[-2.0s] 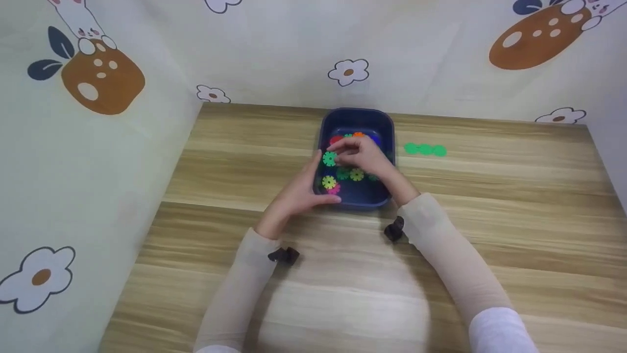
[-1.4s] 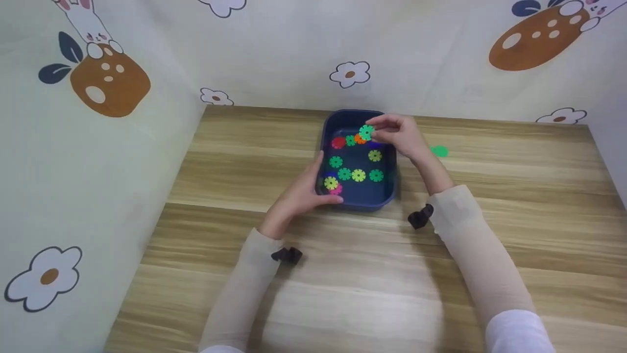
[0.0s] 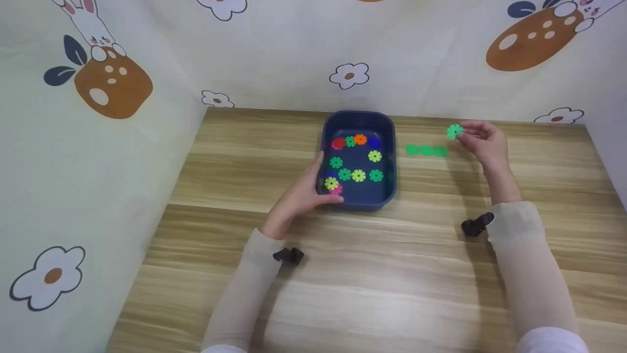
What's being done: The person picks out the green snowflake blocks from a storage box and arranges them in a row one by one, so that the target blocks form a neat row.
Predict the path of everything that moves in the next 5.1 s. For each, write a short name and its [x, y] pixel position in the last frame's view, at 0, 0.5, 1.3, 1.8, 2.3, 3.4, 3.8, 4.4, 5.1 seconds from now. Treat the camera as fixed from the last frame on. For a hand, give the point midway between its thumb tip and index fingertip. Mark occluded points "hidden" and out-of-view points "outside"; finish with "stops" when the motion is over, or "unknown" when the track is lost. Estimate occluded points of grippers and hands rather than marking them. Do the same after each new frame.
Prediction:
green snowflake block: [455, 131] [458, 145] [457, 151] stops
right hand: [454, 134] [459, 147] [457, 152] [461, 147] [439, 140] [364, 141] [348, 146] [340, 152] [333, 164]

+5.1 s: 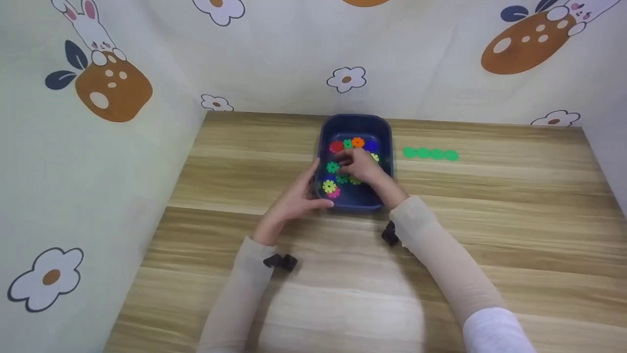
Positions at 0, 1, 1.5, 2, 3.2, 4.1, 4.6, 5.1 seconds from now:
green snowflake block: [332, 168] [330, 175] [328, 179] [328, 174] [358, 147] [415, 131] [447, 134] [466, 143]
right hand: [331, 167] [329, 177] [327, 176] [327, 171] [359, 145] [416, 131] [447, 134] [465, 145]

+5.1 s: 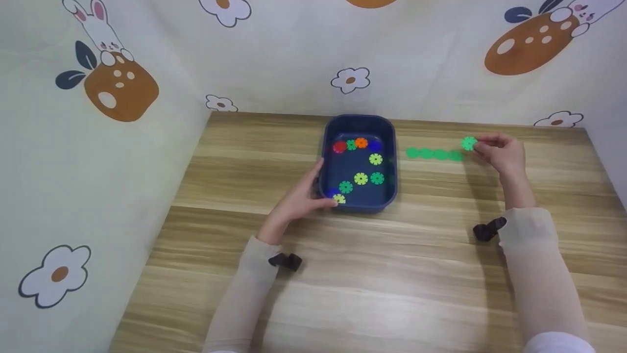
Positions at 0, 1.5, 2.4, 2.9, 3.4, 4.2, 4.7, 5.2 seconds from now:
green snowflake block: [469, 143] [471, 157] stops
right hand: [469, 145] [478, 155] [462, 153] [439, 148] [409, 142] [365, 151] [347, 161] [340, 170]

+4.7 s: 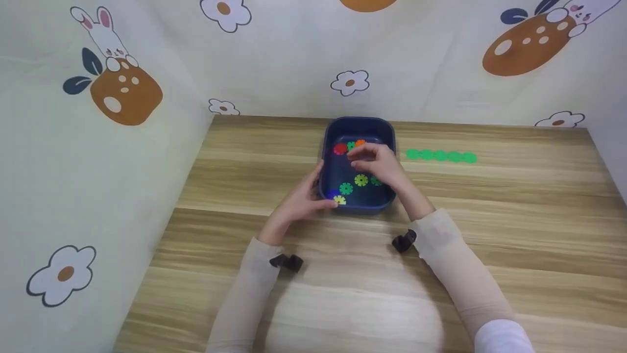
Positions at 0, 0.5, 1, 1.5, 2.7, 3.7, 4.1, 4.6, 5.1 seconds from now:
green snowflake block: [346, 188] [346, 188] [346, 188] [346, 187] [343, 181] [349, 164] [367, 152] [402, 145] [440, 142]
right hand: [347, 162] [341, 171] [343, 187] [345, 189] [339, 181] [347, 163] [366, 152] [402, 143] [439, 142]

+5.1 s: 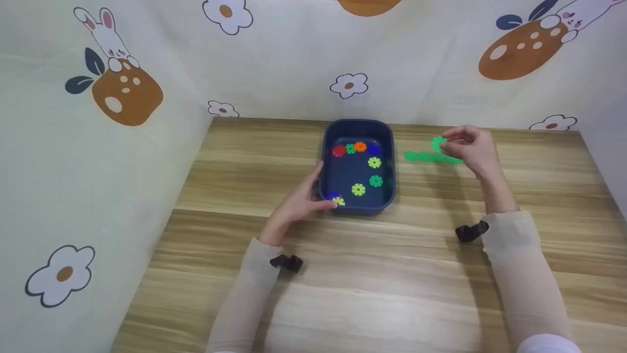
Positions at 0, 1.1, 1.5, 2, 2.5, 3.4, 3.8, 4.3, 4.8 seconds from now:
green snowflake block: [438, 143] [472, 155] [482, 158] stops

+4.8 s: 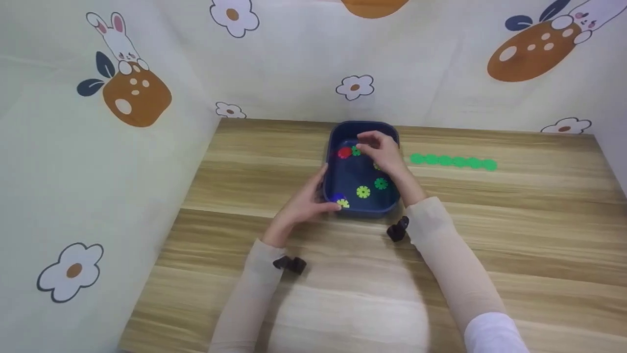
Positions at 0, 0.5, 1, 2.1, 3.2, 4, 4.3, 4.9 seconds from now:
green snowflake block: [356, 151] [357, 157] hidden [347, 185] [341, 198] [346, 176] [358, 169] [398, 152]
orange snowflake block: [362, 154] [358, 159] [354, 164] hidden [345, 167] stops
right hand: [355, 144] [350, 162] [349, 167] [339, 190] [337, 195] [344, 173] [356, 165] [397, 149]

